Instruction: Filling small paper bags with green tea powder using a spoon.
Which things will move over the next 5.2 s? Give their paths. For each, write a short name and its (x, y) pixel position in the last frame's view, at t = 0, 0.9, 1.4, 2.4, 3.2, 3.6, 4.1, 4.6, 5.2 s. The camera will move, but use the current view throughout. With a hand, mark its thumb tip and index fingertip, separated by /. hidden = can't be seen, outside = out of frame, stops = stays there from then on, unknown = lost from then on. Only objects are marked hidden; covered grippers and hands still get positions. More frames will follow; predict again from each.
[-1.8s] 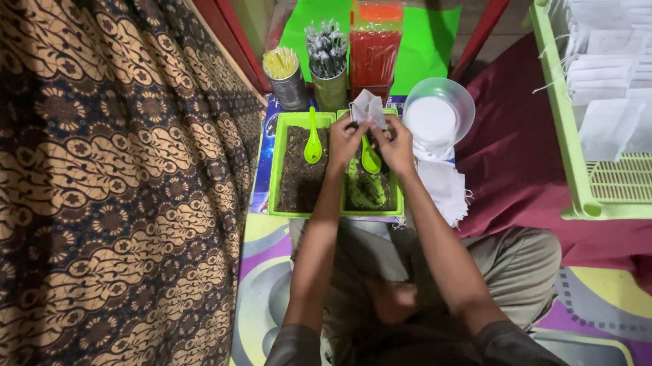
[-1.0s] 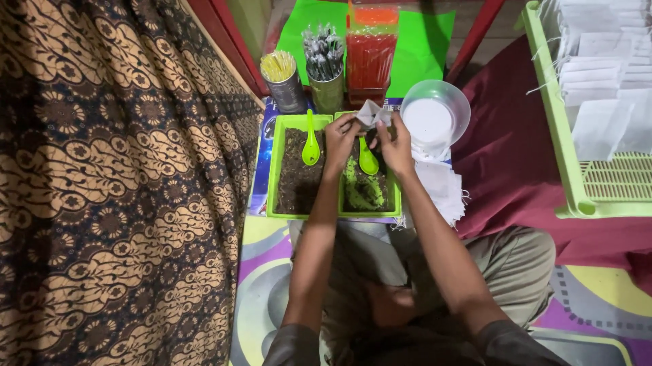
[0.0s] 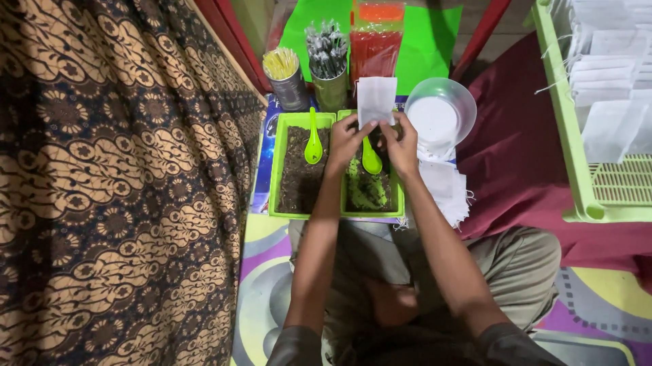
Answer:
white paper tea bag: (376, 101) (369, 112) (370, 111) (357, 110) (359, 111) (361, 116) (365, 122) (365, 126) (358, 118)
green plastic spoon: (371, 158) (371, 158) (371, 158) (368, 144) (385, 128) (382, 127) (402, 99) (380, 103) (383, 144)
left hand: (376, 123)/(370, 118) (376, 122)/(360, 111) (365, 115)/(362, 111) (351, 110)/(351, 107) (354, 109)/(350, 105) (353, 114)/(351, 110) (361, 120)/(356, 117) (361, 120)/(357, 116) (349, 113)/(347, 107)
right hand: (386, 119)/(382, 116) (378, 123)/(384, 125) (370, 129)/(382, 127) (366, 143)/(370, 126) (390, 131)/(388, 124) (392, 127)/(391, 124) (422, 95)/(422, 92) (395, 106)/(391, 99) (395, 126)/(397, 104)

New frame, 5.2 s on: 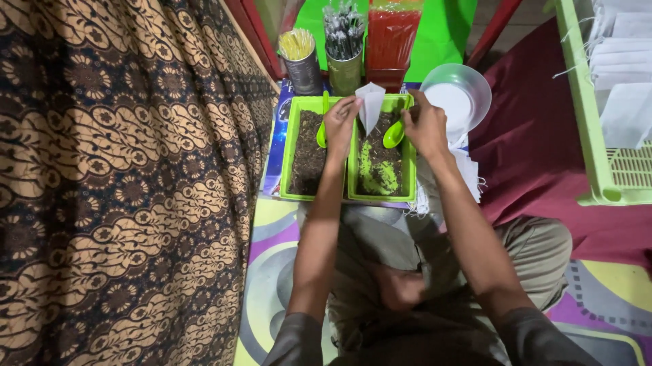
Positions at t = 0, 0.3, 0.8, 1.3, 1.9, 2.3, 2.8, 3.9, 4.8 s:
white paper tea bag: (370, 106) (371, 107) (408, 83) (461, 92) (464, 75) (459, 72) (468, 69) (463, 74) (461, 79)
left hand: (361, 100)/(359, 95) (360, 99)/(363, 90) (404, 105)/(399, 96) (448, 110)/(440, 101) (444, 96)/(442, 90) (441, 89)/(435, 83) (433, 89)/(434, 78) (406, 105)/(413, 94) (447, 92)/(440, 88)
right hand: (408, 114)/(411, 92) (399, 124)/(399, 94) (415, 103)/(417, 97) (458, 102)/(460, 103) (460, 96)/(465, 87) (460, 92)/(461, 87) (464, 92)/(469, 85) (469, 92)/(473, 84) (466, 90)/(467, 93)

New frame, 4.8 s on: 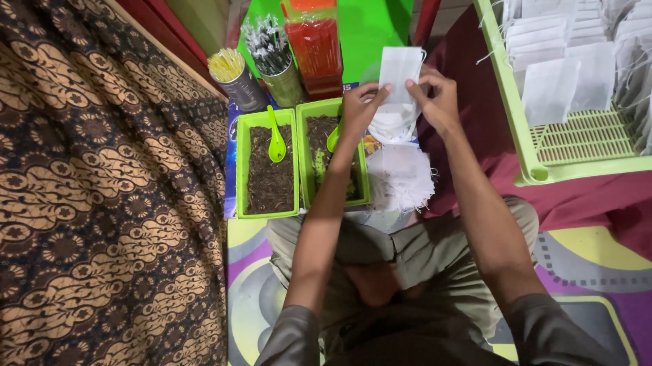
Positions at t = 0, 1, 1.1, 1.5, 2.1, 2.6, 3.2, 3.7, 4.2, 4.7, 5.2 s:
white paper tea bag: (400, 73) (398, 82) (396, 82) (395, 85) (392, 93) (393, 91) (397, 88) (397, 88) (392, 84) (389, 71) (469, 61)
left hand: (391, 88)/(385, 85) (383, 89)/(377, 82) (380, 90)/(374, 67) (392, 103)/(395, 99) (389, 105)/(384, 101) (389, 105)/(384, 99) (365, 105)/(368, 82) (364, 108)/(368, 87) (378, 96)/(368, 86) (385, 83)/(378, 76) (455, 64)/(448, 62)
right hand: (407, 83)/(409, 86) (407, 87)/(415, 92) (408, 90)/(417, 73) (405, 107)/(399, 100) (399, 105)/(406, 103) (397, 102)/(399, 92) (430, 85)/(431, 72) (405, 97)/(412, 90) (396, 102)/(396, 97) (401, 83)/(420, 44) (480, 56)/(493, 60)

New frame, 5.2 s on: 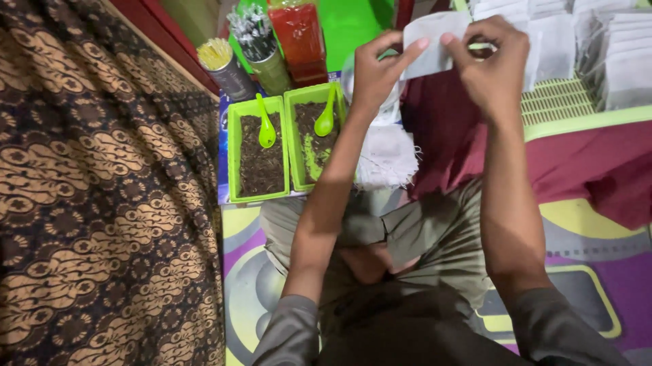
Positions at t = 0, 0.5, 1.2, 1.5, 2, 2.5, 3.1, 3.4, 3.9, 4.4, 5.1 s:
white paper tea bag: (434, 44) (533, 64) (515, 75) (514, 73) (503, 75) (508, 99) stops
white paper tea bag: hidden hidden hidden hidden hidden (392, 160) (367, 113) (352, 103) (344, 105) (340, 97) (345, 108)
left hand: (423, 48)/(418, 47) (512, 57)/(507, 51) (490, 70)/(484, 71) (493, 72)/(485, 61) (470, 78)/(463, 46) (392, 165)/(388, 148) (351, 110)/(355, 107) (314, 103)/(327, 94) (321, 112)/(320, 103) (345, 128)/(334, 111) (342, 139)/(343, 116)
right hand: (448, 41)/(460, 43) (555, 60)/(558, 55) (511, 118)/(517, 103) (508, 115)/(517, 101) (496, 113)/(511, 103) (409, 127)/(416, 113) (379, 109)/(374, 104) (374, 103)/(378, 104) (362, 101)/(368, 110) (352, 118)/(346, 111) (364, 117)/(353, 93)

